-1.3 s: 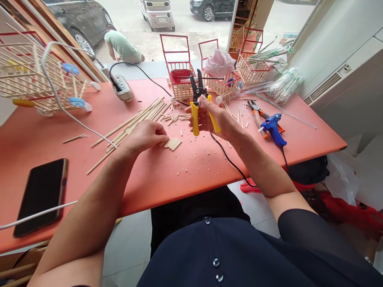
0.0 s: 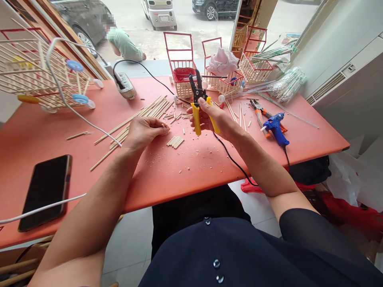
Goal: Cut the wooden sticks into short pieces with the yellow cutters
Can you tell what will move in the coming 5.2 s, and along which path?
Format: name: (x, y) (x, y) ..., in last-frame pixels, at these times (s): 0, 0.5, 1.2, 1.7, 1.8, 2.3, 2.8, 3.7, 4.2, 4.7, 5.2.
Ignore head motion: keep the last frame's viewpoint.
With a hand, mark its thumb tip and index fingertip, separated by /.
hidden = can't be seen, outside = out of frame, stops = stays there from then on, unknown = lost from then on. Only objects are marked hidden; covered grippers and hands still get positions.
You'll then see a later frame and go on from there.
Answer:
yellow-handled cutters: (200, 103) (196, 112) (191, 117) (192, 115) (192, 116) (194, 112) (191, 112) (188, 115) (189, 122) stops
short wooden stick: (166, 126) (179, 117) (178, 123) (178, 122) (178, 122) (180, 121) (177, 124) (173, 119) stops
left hand: (172, 130)/(168, 127) (181, 124)/(173, 117) (186, 124)/(173, 122) (189, 125)/(176, 123) (189, 125)/(176, 124) (187, 122)/(181, 122) (180, 118)/(175, 120) (181, 120)/(174, 123) (182, 122)/(177, 124) (183, 122)/(177, 122) (181, 121)/(175, 122)
right hand: (193, 87)/(186, 110) (182, 112)/(184, 119) (174, 126)/(179, 125) (173, 129)/(180, 126) (173, 130)/(180, 127) (174, 128)/(181, 126) (173, 130)/(178, 125) (179, 128)/(190, 130) (185, 130)/(197, 128) (184, 132)/(195, 124) (183, 131)/(193, 130)

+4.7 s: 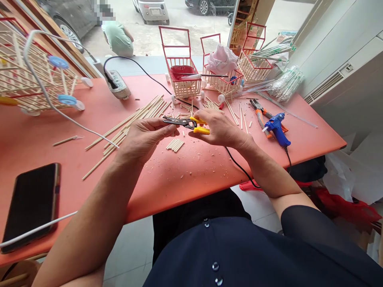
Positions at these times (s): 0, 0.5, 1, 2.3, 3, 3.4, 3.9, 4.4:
yellow-handled cutters: (189, 124) (189, 125) (189, 127) (181, 125) (192, 116) (194, 125) (193, 127) (192, 128)
right hand: (185, 135)/(195, 126) (185, 134)/(194, 133) (185, 137)/(197, 137) (175, 134)/(183, 123) (183, 125)/(199, 128) (187, 135)/(201, 135) stops

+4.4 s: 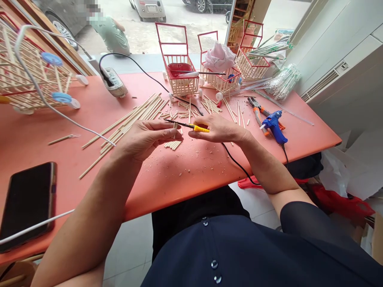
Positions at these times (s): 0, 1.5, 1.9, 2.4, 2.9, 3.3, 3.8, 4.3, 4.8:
yellow-handled cutters: (190, 126) (185, 124) (185, 125) (188, 123) (186, 125) stops
short wooden stick: (175, 127) (171, 126) (171, 127) (165, 140) (166, 135) (171, 121) stops
left hand: (182, 130)/(177, 127) (177, 131)/(173, 127) (176, 135)/(174, 129) (168, 141)/(163, 145) (171, 134)/(166, 139) (177, 124)/(172, 123) (175, 120)/(173, 120) stops
right hand: (185, 135)/(200, 134) (180, 134)/(192, 131) (180, 134)/(196, 130) (179, 129)/(195, 132) (179, 131)/(194, 134) (177, 130)/(192, 134) stops

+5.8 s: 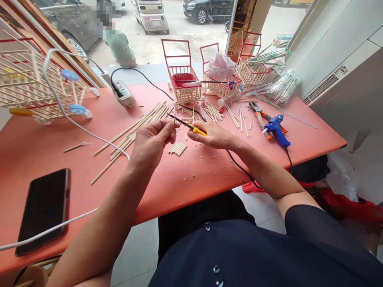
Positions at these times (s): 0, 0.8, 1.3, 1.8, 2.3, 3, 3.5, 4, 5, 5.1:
left hand: (180, 123)/(177, 127) (183, 123)/(178, 129) (182, 125)/(178, 130) (180, 116)/(175, 126) (178, 115)/(174, 126) (176, 120)/(173, 130) (176, 123)/(172, 125) (179, 124)/(173, 126) (177, 120)/(171, 127) (175, 118)/(171, 127)

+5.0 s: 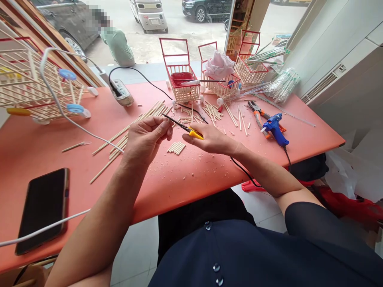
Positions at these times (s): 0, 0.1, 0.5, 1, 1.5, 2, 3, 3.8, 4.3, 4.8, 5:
yellow-handled cutters: (186, 128) (185, 127) (187, 128) (186, 127) (185, 127) (185, 127) (187, 128) (185, 129) (185, 128) (185, 129) (190, 112)
left hand: (175, 119)/(169, 126) (174, 117)/(169, 126) (172, 118)/(170, 126) (173, 119)/(167, 129) (174, 118)/(163, 132) (173, 123)/(164, 135) (174, 122)/(168, 125) (176, 121)/(169, 125) (174, 118)/(167, 123) (175, 117)/(170, 123) (170, 119)/(168, 128)
right hand: (174, 136)/(194, 138) (175, 134)/(193, 139) (177, 136)/(193, 138) (178, 137)/(194, 134) (179, 138)/(191, 132) (181, 137)/(190, 131) (176, 137)/(193, 139) (177, 139)/(193, 136) (176, 137)/(191, 138) (173, 138)/(193, 139) (180, 114)/(192, 131)

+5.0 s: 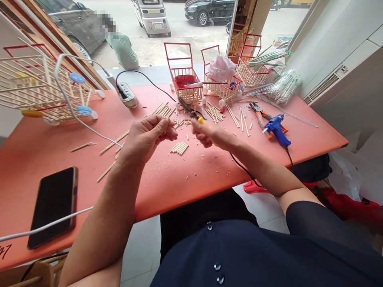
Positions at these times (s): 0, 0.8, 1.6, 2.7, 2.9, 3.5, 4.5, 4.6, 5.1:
yellow-handled cutters: (193, 113) (204, 107) (218, 96) (210, 100) (211, 99) (210, 101) (209, 102) stops
short wooden stick: (170, 121) (172, 147) stops
left hand: (175, 120)/(172, 129) (163, 140)/(166, 141) (167, 150)/(173, 139) (165, 147)/(172, 141) (165, 147)/(168, 145) (170, 146)/(169, 148) (170, 143)/(171, 146) (170, 142)/(170, 146) (170, 145)/(170, 147)
right hand: (184, 115)/(195, 131) (194, 99)/(197, 121) (217, 77)/(201, 102) (206, 86)/(195, 110) (205, 87)/(192, 109) (201, 86)/(190, 107) (201, 91)/(193, 111) stops

